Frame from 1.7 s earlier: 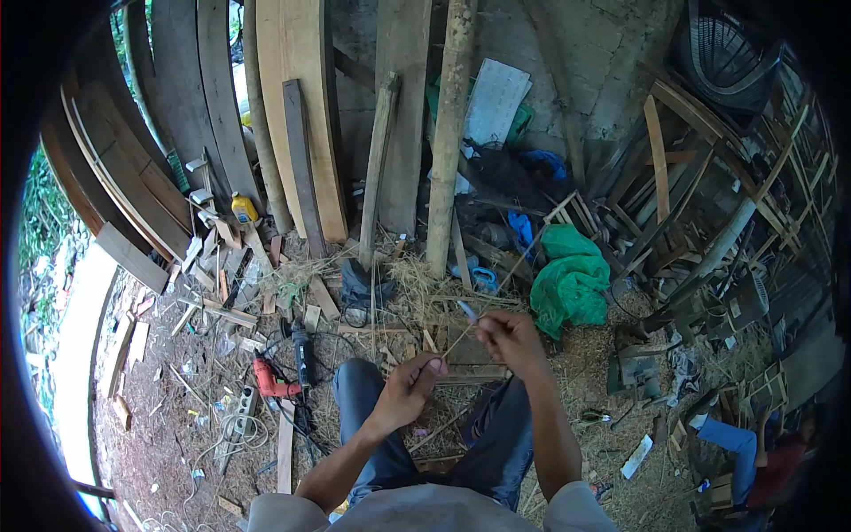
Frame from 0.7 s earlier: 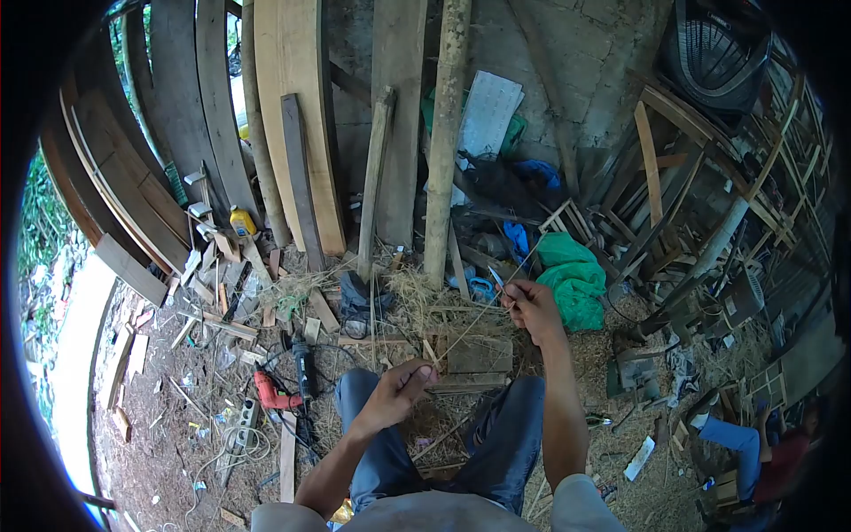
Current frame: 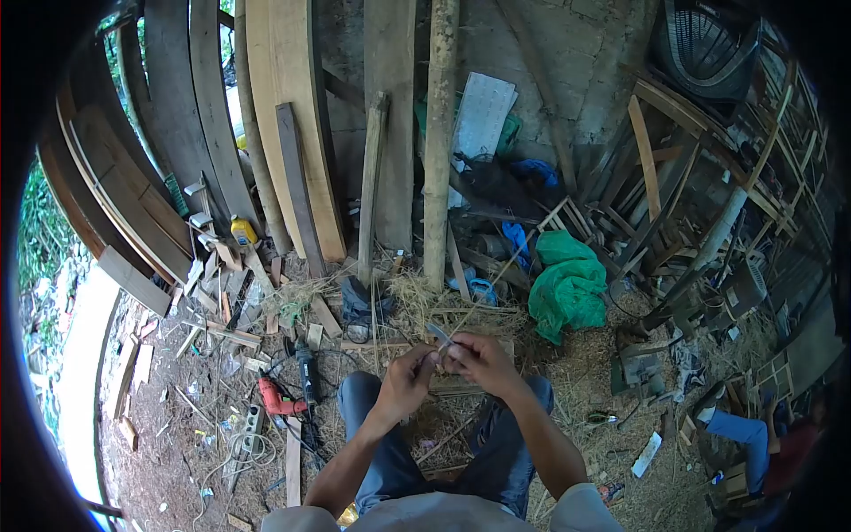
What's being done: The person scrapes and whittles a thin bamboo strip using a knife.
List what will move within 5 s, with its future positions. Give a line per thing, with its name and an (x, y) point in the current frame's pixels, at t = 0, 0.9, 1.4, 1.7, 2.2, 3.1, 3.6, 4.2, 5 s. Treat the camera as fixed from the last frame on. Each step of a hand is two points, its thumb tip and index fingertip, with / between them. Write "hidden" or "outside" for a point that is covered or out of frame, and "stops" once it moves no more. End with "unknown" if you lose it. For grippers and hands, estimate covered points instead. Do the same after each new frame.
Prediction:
knife with dark handle: (453, 346) (531, 282) (485, 321) (464, 346) (477, 326) (457, 341) (465, 341) (476, 338) (465, 339)
thin bamboo strip: (491, 286) (487, 317) (482, 293) (482, 290) (492, 291) (476, 315) (480, 330) (483, 333) (476, 332)
left hand: (433, 358)/(436, 359) (424, 374)/(427, 377) (431, 354)/(435, 361) (434, 353)/(438, 358) (439, 362)/(440, 363) (439, 365)/(438, 362) (437, 373)/(438, 367) stops
right hand: (454, 350)/(446, 354) (530, 280)/(520, 281) (487, 322)/(478, 315) (463, 349)/(455, 340) (471, 334)/(462, 332) (454, 343)/(450, 345) (465, 339)/(459, 346) (476, 332)/(467, 339) (463, 336)/(462, 351)

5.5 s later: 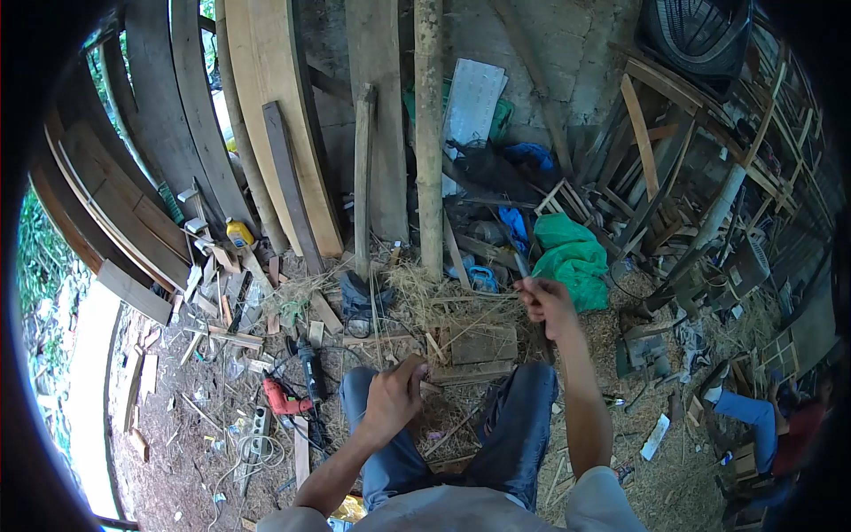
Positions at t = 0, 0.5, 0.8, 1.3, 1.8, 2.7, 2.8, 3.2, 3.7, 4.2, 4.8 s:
knife with dark handle: (529, 283) (518, 289) (562, 266) (503, 301) (485, 328) (438, 374) (442, 377) (444, 374) (438, 384) (478, 346) (449, 379)
thin bamboo strip: (465, 332) (466, 333) (440, 342) (449, 303) (459, 288) (468, 339) (472, 343) (463, 349) (465, 345) (456, 364) (468, 343)
left hand: (420, 370)/(422, 364) (425, 369)/(426, 365) (399, 374)/(401, 371) (406, 374)/(408, 375) (413, 375)/(418, 376) (431, 384)/(427, 373) (432, 387)/(430, 378) (430, 393)/(429, 386) (427, 391)/(425, 388) (426, 399)/(425, 397) (427, 389)/(427, 388)
right hand: (529, 278)/(518, 288) (517, 285)/(511, 293) (560, 263)/(553, 272) (507, 294)/(492, 282) (493, 316)/(472, 280) (443, 378)/(434, 372) (449, 377)/(440, 372) (451, 377)/(445, 373) (444, 388)/(441, 386) (483, 351)/(480, 346) (454, 381)/(447, 369)

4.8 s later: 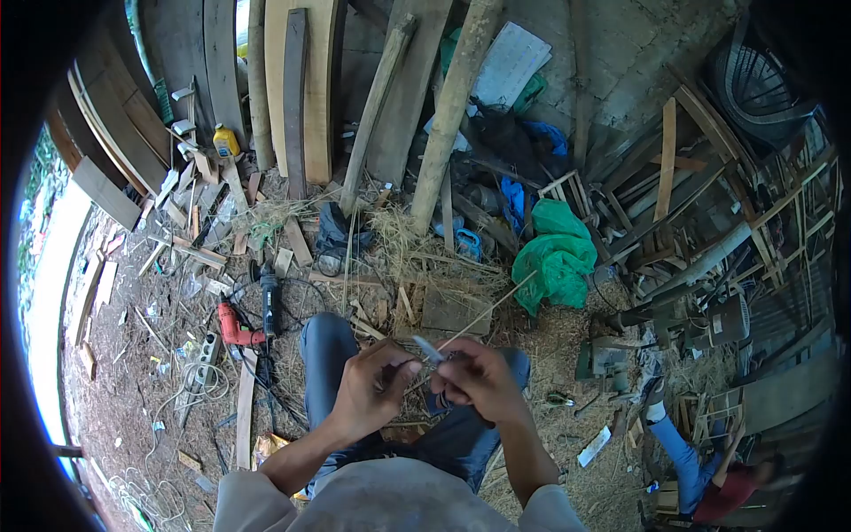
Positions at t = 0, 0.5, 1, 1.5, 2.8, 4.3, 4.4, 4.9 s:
knife with dark handle: (440, 359) (441, 356) (432, 351) (458, 331) (439, 345) (483, 305) (490, 305) (529, 292)
thin bamboo strip: (472, 325) (467, 335) (464, 326) (452, 341) (453, 338) (447, 333) (445, 334) (433, 328)
left hand: (414, 367)/(414, 366) (416, 371)/(415, 365) (415, 365)/(416, 360) (413, 371)/(411, 367) (415, 373)/(414, 367) (405, 365)/(407, 358) (403, 366)/(405, 361) (388, 360)/(388, 355)
right hand: (446, 363)/(440, 346) (446, 362)/(437, 351) (437, 358)/(428, 353) (459, 341)/(453, 338) (445, 347)/(440, 342) (480, 314)/(471, 313) (489, 306)/(480, 307) (529, 290)/(520, 288)

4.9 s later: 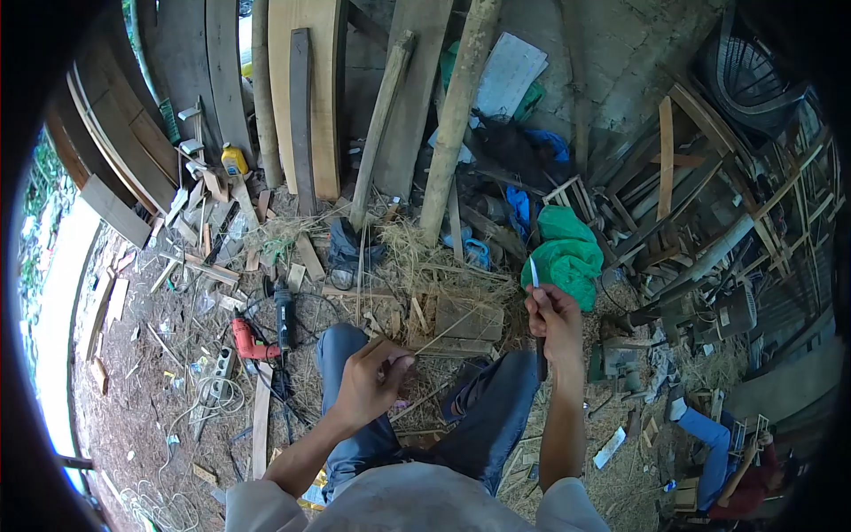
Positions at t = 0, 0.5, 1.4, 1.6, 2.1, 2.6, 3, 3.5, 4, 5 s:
knife with dark handle: (537, 293) (448, 344) (479, 329) (486, 334) (542, 295) (460, 345) (484, 324) (489, 318) (526, 292) (521, 296)
thin bamboo strip: (448, 330) (478, 323) (495, 318) (499, 323) (489, 324) (487, 325) (472, 338) (475, 332) (484, 325) (483, 326)
left hand: (407, 362)/(406, 357) (437, 356)/(437, 348) (449, 358)/(446, 351) (451, 364)/(448, 359) (430, 370)/(431, 367) (445, 361)/(446, 358) (441, 366)/(439, 361) (446, 360)/(444, 355) (441, 361)/(440, 355) (438, 360)/(439, 355)
right hand: (537, 291)/(529, 289) (453, 350)/(442, 338) (486, 334)/(484, 337) (493, 333)/(490, 334) (544, 299)/(542, 300) (464, 348)/(457, 343) (488, 327)/(483, 328) (490, 324)/(484, 326) (526, 294)/(516, 293) (524, 301)/(511, 301)

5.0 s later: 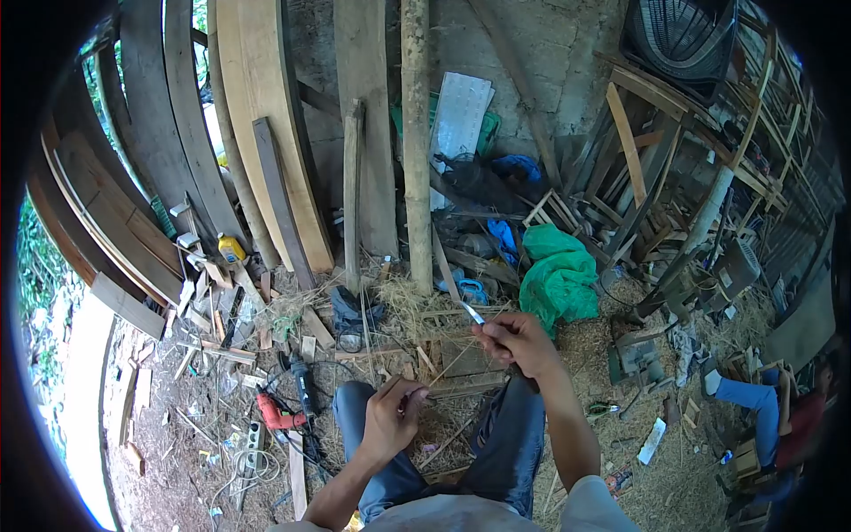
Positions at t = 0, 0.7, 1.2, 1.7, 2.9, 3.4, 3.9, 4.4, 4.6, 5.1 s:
knife with dark handle: (484, 325) (505, 300) (548, 280) (493, 309) (516, 287) (462, 337) (494, 309) (487, 262) (485, 262) (441, 343)
thin bamboo strip: (456, 359) (460, 354) (447, 348) (460, 350) (449, 342) (436, 328) (422, 300) (444, 301) (452, 270) (487, 277)
left hand: (422, 396)/(421, 391) (426, 391)/(425, 389) (407, 391)/(409, 393) (427, 392)/(427, 390) (421, 385)/(421, 388) (427, 310)/(425, 309) (349, 268)/(355, 271) (397, 360)/(398, 359) (408, 354)/(407, 352) (430, 359)/(433, 360)
right hand: (487, 328)/(476, 331) (507, 305)/(499, 307) (545, 282)/(535, 282) (493, 311)/(482, 314) (520, 284)/(509, 291) (449, 345)/(447, 338) (481, 318)/(485, 320) (480, 273)/(484, 266) (483, 269)/(488, 255) (445, 344)/(438, 351)

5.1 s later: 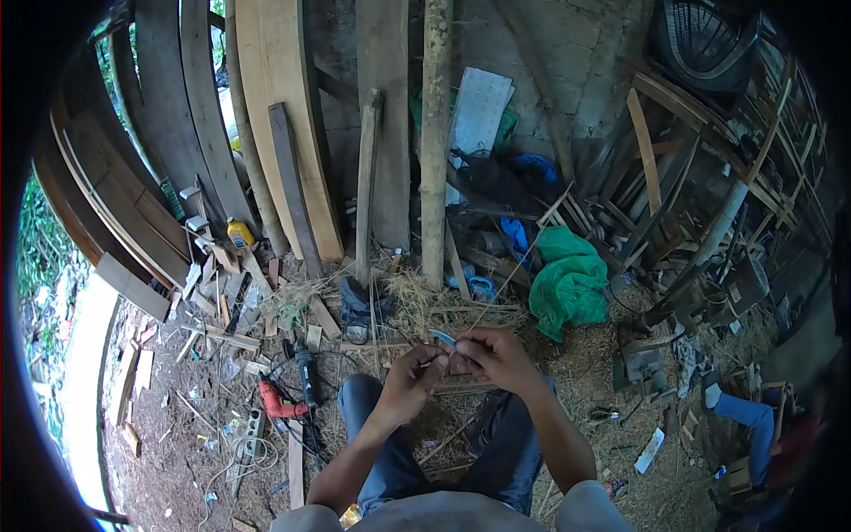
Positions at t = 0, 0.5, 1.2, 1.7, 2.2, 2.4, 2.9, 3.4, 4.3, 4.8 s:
knife with dark handle: (456, 343) (481, 339) (480, 334) (487, 321) (470, 352) (465, 355) (509, 328) (542, 299) (494, 321) (455, 342)
thin bamboo strip: (507, 279) (507, 303) (499, 305) (495, 307) (500, 309) (502, 322) (509, 329) (508, 324) (470, 265) (500, 287)
left hand: (444, 360)/(446, 360) (453, 368)/(456, 375) (455, 368)/(459, 375) (448, 369)/(452, 377) (449, 374)/(448, 375) (451, 374)/(451, 371) (446, 379)/(450, 380) (431, 376)/(433, 378) (418, 346)/(423, 351) (442, 358)/(445, 361)
right hand: (460, 345)/(453, 351) (483, 338)/(473, 343) (484, 334)/(478, 337) (485, 332)/(480, 335) (469, 357)/(463, 354) (469, 361)/(463, 356) (511, 332)/(502, 335) (546, 303)/(537, 305) (493, 323)/(483, 312) (459, 342)/(452, 347)

